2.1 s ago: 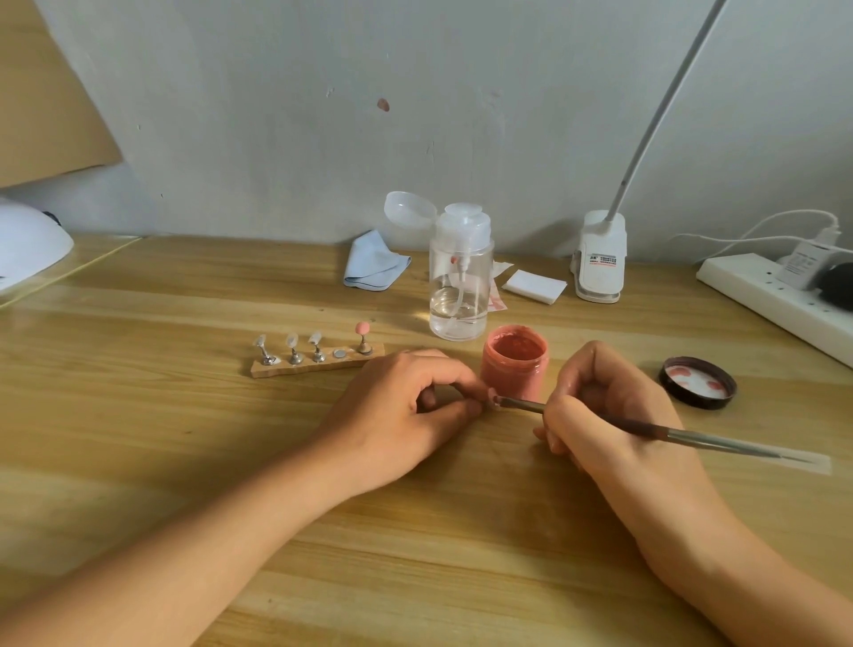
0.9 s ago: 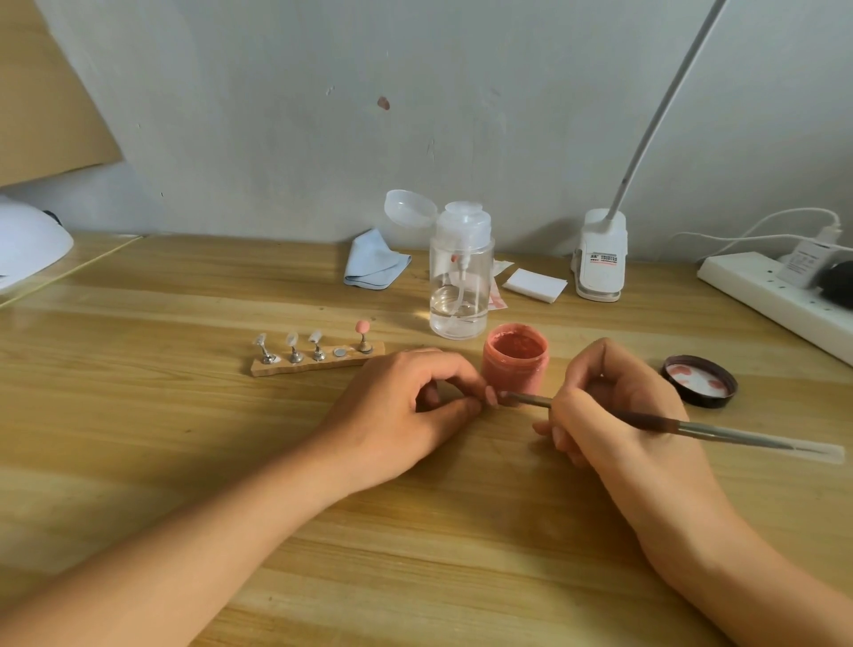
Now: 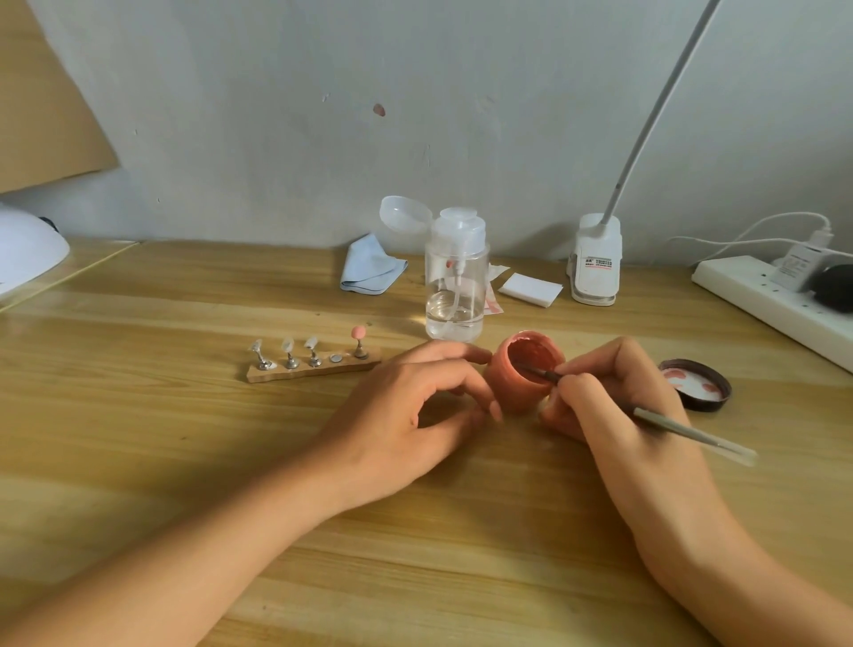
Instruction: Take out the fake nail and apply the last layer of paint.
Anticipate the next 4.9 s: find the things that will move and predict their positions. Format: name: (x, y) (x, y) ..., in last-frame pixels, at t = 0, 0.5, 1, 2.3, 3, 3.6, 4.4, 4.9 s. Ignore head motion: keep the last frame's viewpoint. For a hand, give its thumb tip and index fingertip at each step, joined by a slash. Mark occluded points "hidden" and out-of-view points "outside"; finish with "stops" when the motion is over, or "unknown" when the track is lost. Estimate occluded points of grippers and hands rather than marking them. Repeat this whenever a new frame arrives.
nail art brush: (634, 412) (648, 424) (643, 419) (650, 412) (646, 417) (643, 422) (648, 420) (654, 420)
pink fake nail on metal peg: (496, 412) (482, 401) (480, 400) (477, 406) (481, 408) (482, 408) (474, 399) (473, 399)
left hand: (490, 414)/(505, 417) (475, 407)/(490, 406) (470, 408)/(487, 407) (474, 416)/(480, 409) (470, 420)/(479, 410) (470, 418)/(482, 409) stops
right hand: (563, 387)/(556, 380) (548, 390)/(546, 402) (559, 403)/(550, 413) (567, 396)/(561, 416) (559, 404)/(554, 418) (558, 411)/(551, 419) (558, 391)/(555, 403) (553, 396)/(556, 405)

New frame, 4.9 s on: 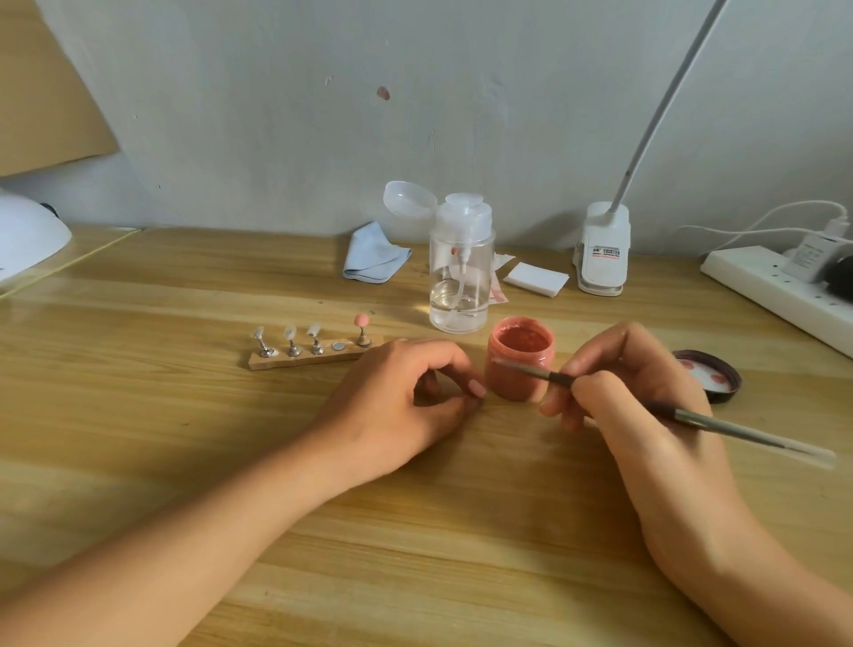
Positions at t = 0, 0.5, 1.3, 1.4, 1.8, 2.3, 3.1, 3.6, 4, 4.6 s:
nail art brush: (662, 411) (651, 397) (679, 409) (669, 405) (652, 406) (661, 406) (665, 408) (669, 410) (661, 406) (663, 402)
right hand: (559, 386)/(562, 394) (573, 373)/(584, 374) (585, 389)/(580, 403) (575, 388)/(574, 404) (566, 392)/(562, 404) (567, 383)/(568, 404) (569, 391)/(568, 411) (572, 392)/(579, 411) (564, 385)/(574, 410) (567, 378)/(573, 405)

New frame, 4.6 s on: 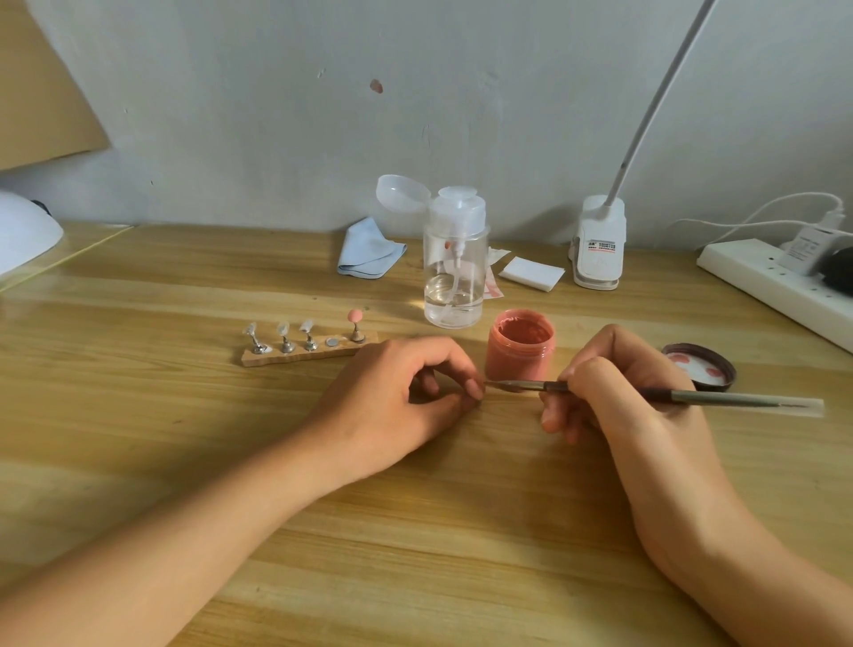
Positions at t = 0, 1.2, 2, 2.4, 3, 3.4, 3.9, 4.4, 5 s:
nail art brush: (656, 395) (662, 393) (675, 390) (675, 389) (643, 407) (657, 403) (658, 402) (643, 400) (636, 397)
right hand: (560, 371)/(567, 398) (568, 380)/(573, 402) (586, 373)/(588, 401) (585, 371)/(582, 394) (556, 393)/(555, 397) (562, 385)/(564, 399) (562, 380)/(565, 399) (556, 390)/(554, 391) (554, 380)/(557, 397)

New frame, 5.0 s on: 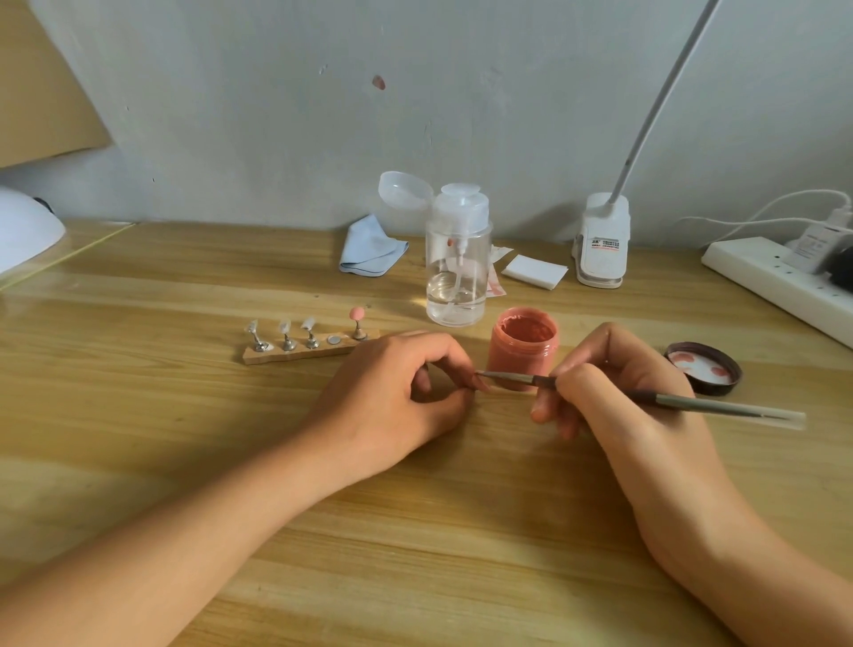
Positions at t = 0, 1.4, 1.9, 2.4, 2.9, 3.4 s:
nail art brush: (641, 396) (698, 395) (681, 390) (661, 382) (576, 410) (580, 425)
pink fake nail on metal peg: (480, 383) (488, 374) (365, 248) (327, 264) (487, 374) (492, 392)
left hand: (472, 399)/(485, 393) (476, 376)/(476, 369) (360, 259)/(362, 247) (325, 273)/(325, 258) (477, 394)/(473, 358) (430, 380)/(438, 333)
right hand: (558, 380)/(561, 396) (598, 373)/(592, 395) (612, 361)/(608, 387) (597, 334)/(589, 347) (479, 417)/(484, 378) (480, 408)/(495, 403)

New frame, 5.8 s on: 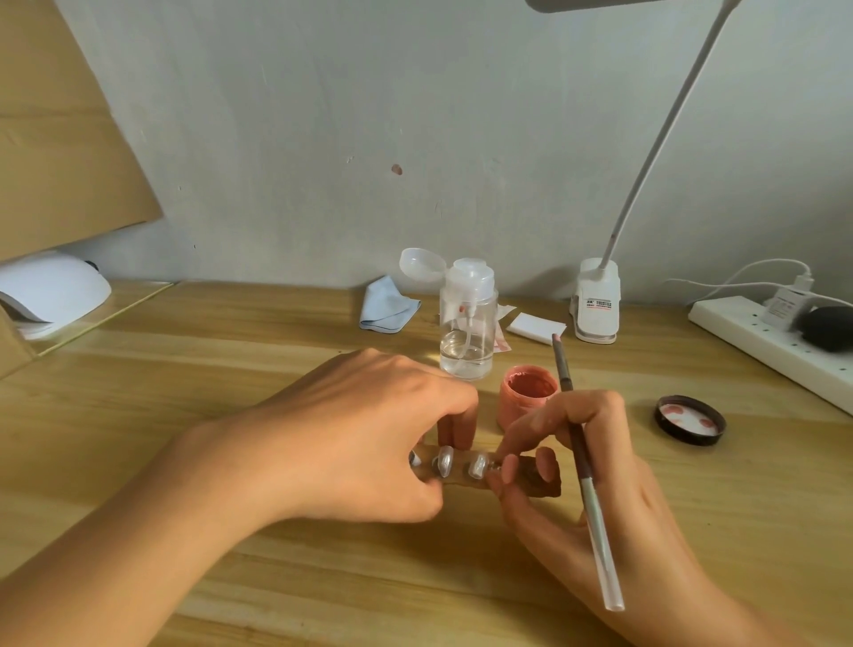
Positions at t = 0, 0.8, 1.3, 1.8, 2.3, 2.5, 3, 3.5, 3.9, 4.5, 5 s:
nail art brush: (582, 467) (556, 495) (563, 485) (598, 444) (632, 419) (622, 418) (611, 424) (644, 453) (630, 475) (630, 483) (629, 488)
pink fake nail on metal peg: (509, 468) (438, 411) (411, 390) (417, 379) stops
clear fake nail on metal peg: (478, 466) (480, 484) (490, 477) (530, 437) (492, 423) (495, 425) (497, 435) (485, 434) stops
wooden fake nail holder: (473, 472) (472, 488) (387, 415) (378, 411) stops
left hand: (438, 479)/(467, 437) (451, 498)/(455, 460) (382, 429)/(386, 406) (530, 501)/(546, 458) (497, 436)/(499, 431) (497, 439)/(503, 429) (495, 450)/(490, 443) (485, 445)/(487, 434) (490, 451)/(488, 434) (489, 449)/(485, 445) (491, 450)/(489, 449)
right hand: (502, 452)/(531, 407) (495, 488)/(514, 452) (488, 480)/(527, 451) (505, 451)/(554, 427) (591, 390)/(587, 382) (574, 406)/(585, 417) (562, 412)/(575, 420) (576, 419)/(557, 408) (533, 441)/(547, 454) (531, 453)/(552, 458) (529, 464)/(546, 460)

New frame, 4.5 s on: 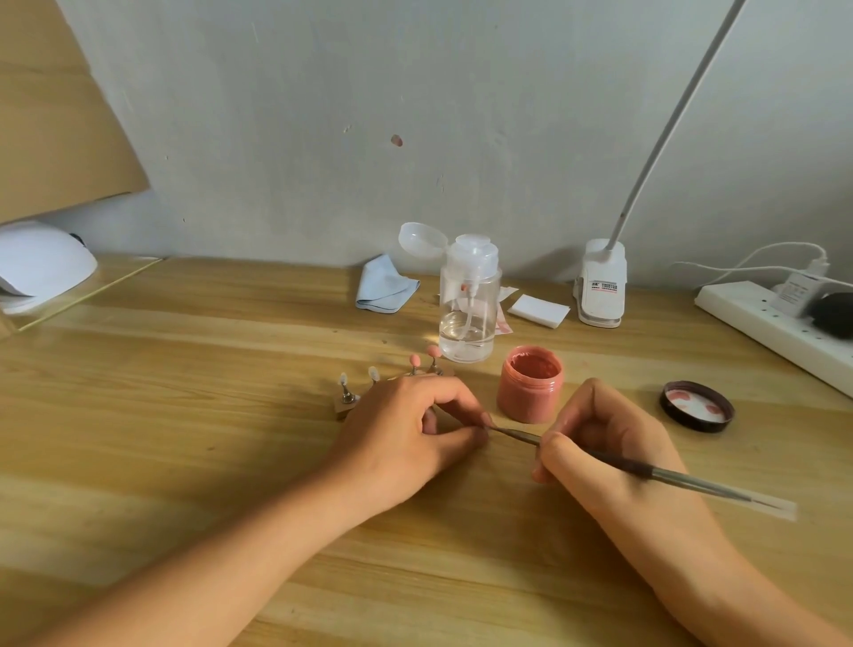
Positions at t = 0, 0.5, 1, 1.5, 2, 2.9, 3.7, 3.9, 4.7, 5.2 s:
nail art brush: (640, 470) (637, 475) (657, 460) (639, 465) (635, 478) (648, 459) (644, 466) (645, 468) (641, 478) (651, 471)

